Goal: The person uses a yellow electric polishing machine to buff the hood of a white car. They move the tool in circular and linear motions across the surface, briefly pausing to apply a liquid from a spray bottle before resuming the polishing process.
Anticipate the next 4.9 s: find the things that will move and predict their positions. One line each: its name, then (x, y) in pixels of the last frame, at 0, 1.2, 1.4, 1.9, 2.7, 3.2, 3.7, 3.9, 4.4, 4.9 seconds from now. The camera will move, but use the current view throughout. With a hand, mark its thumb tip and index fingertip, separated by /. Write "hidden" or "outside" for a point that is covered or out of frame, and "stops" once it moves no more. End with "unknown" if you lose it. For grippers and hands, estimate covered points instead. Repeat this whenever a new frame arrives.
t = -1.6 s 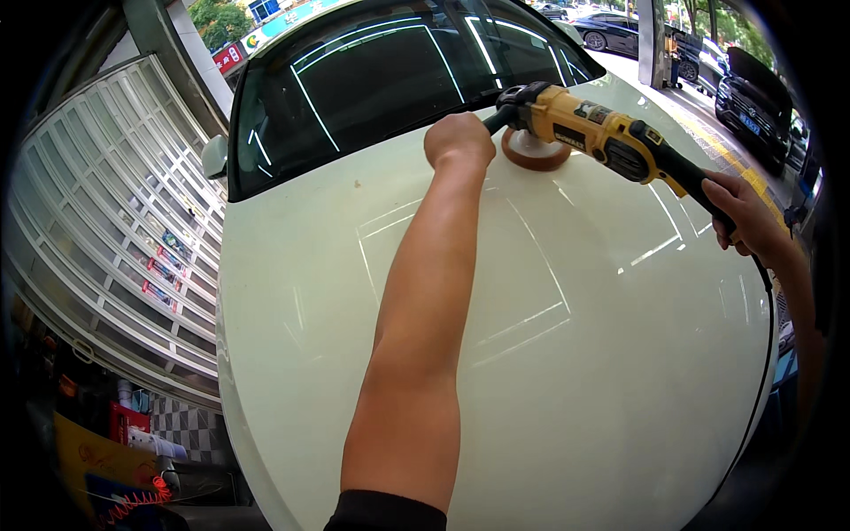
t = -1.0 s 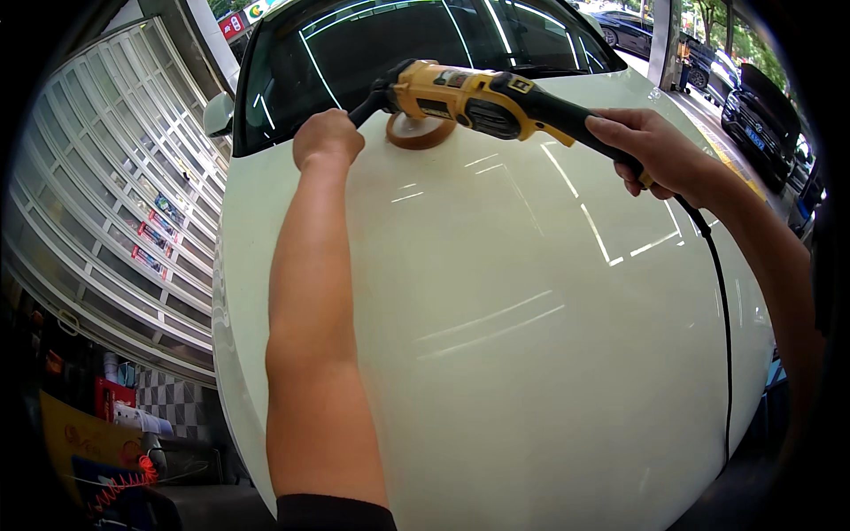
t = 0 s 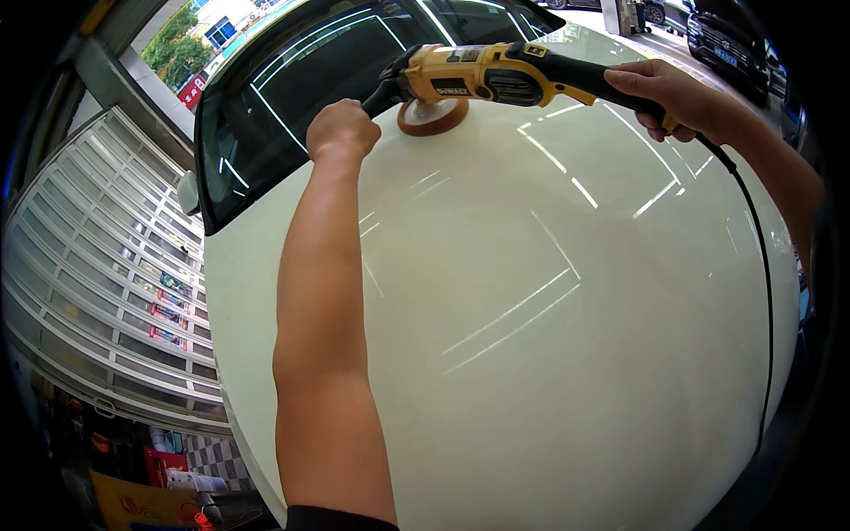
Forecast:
yellow and black electric polisher: (494, 76) (446, 121) (563, 101) (569, 144) (660, 182) (783, 225) (385, 281) (296, 341) (728, 243) (666, 175)
left hand: (357, 129)/(357, 121) (304, 189)/(304, 181) (399, 143)/(399, 138) (377, 182)/(379, 180) (460, 164)/(456, 162) (695, 157)/(691, 159) (256, 304)/(255, 304) (227, 360)/(227, 360) (552, 196)/(547, 191) (480, 157)/(480, 155)
right hand: (607, 74)/(612, 86) (579, 127)/(574, 125) (693, 135)/(680, 138) (729, 219)/(700, 204) (766, 293)/(742, 263) unknown

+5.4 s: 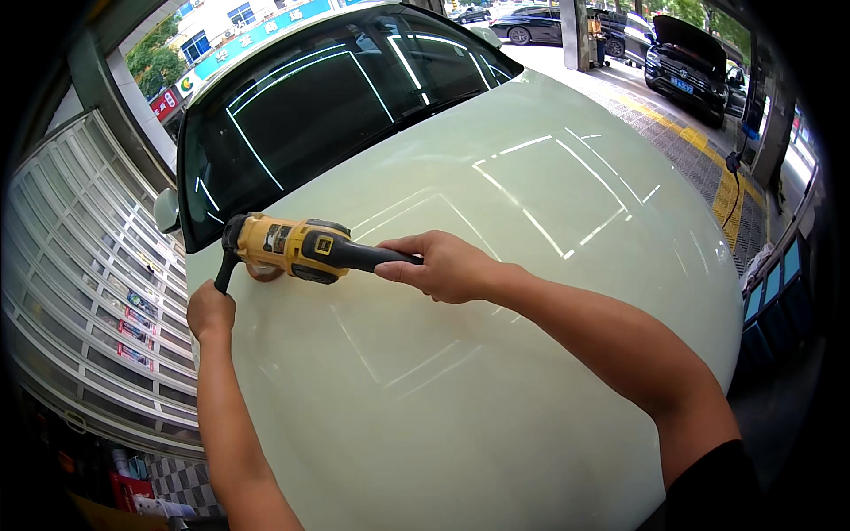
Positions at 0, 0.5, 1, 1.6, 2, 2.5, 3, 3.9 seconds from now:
yellow and black electric polisher: (295, 248) (590, 173) (506, 235) (293, 289) (648, 249) (441, 338) (459, 446) outside
left hand: (219, 293)/(219, 293) (470, 165)/(468, 165) (360, 245)/(362, 244) (213, 327)/(213, 326) (523, 204)/(521, 205) (322, 309)/(298, 335) (325, 417)/(300, 439) (292, 514)/(276, 523)
right hand: (386, 266)/(390, 257) (681, 227)/(670, 230) (626, 316)/(610, 294) (393, 328)/(391, 305) (715, 340)/(701, 329) (561, 441)/(549, 402) (578, 517)/(574, 477) outside

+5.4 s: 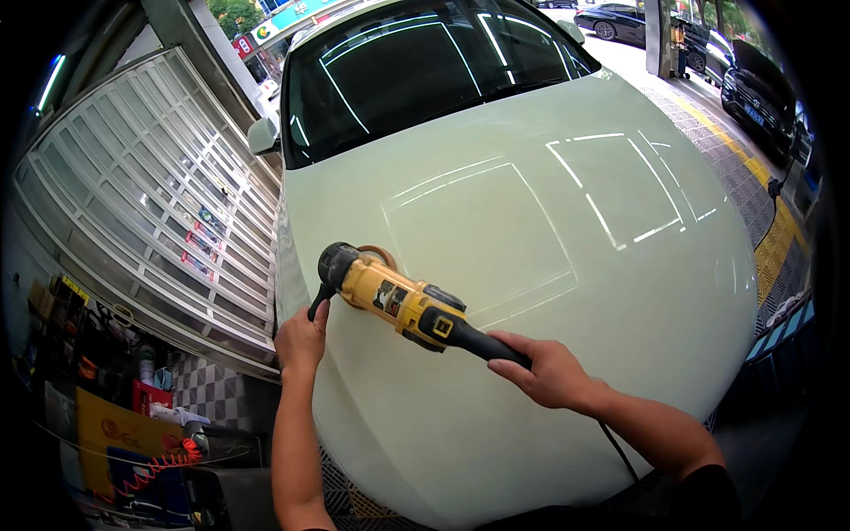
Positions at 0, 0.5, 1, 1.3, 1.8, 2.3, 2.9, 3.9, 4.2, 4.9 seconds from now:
yellow and black electric polisher: (402, 307) (556, 163) (528, 112) (476, 123) (596, 93) (526, 102) (597, 112) (528, 117) (587, 96) (457, 134)
left hand: (325, 301)/(310, 321) (529, 215)/(527, 226) (417, 249)/(391, 235) (400, 249)/(379, 244) stops
right hand: (493, 365)/(491, 339) (609, 221)/(606, 228) (568, 147)/(571, 163) (522, 154)/(525, 160) (618, 115)/(621, 132) (565, 132)/(568, 147) (634, 151)/(635, 168) (571, 154)/(573, 161) (611, 123)/(614, 141) (507, 167)/(512, 174)

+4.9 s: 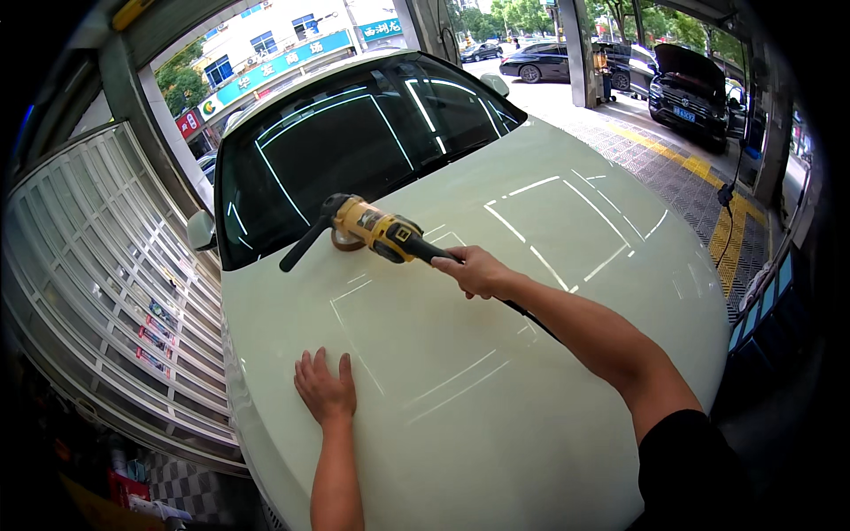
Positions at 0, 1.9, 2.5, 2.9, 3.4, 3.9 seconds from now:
yellow and black electric polisher: (380, 232) (596, 218) (401, 314) (548, 260) (635, 258) (460, 334)
left hand: (345, 358)/(320, 352) (486, 205)/(485, 200) (301, 340)/(297, 330) (430, 256)/(430, 247) (526, 231)/(527, 227) (342, 345)/(339, 334)
right hand: (436, 262)/(444, 264) (650, 262)/(645, 276) (511, 365)/(498, 347) (624, 322)/(612, 301) (685, 326)/(676, 308) (569, 400)/(554, 371)

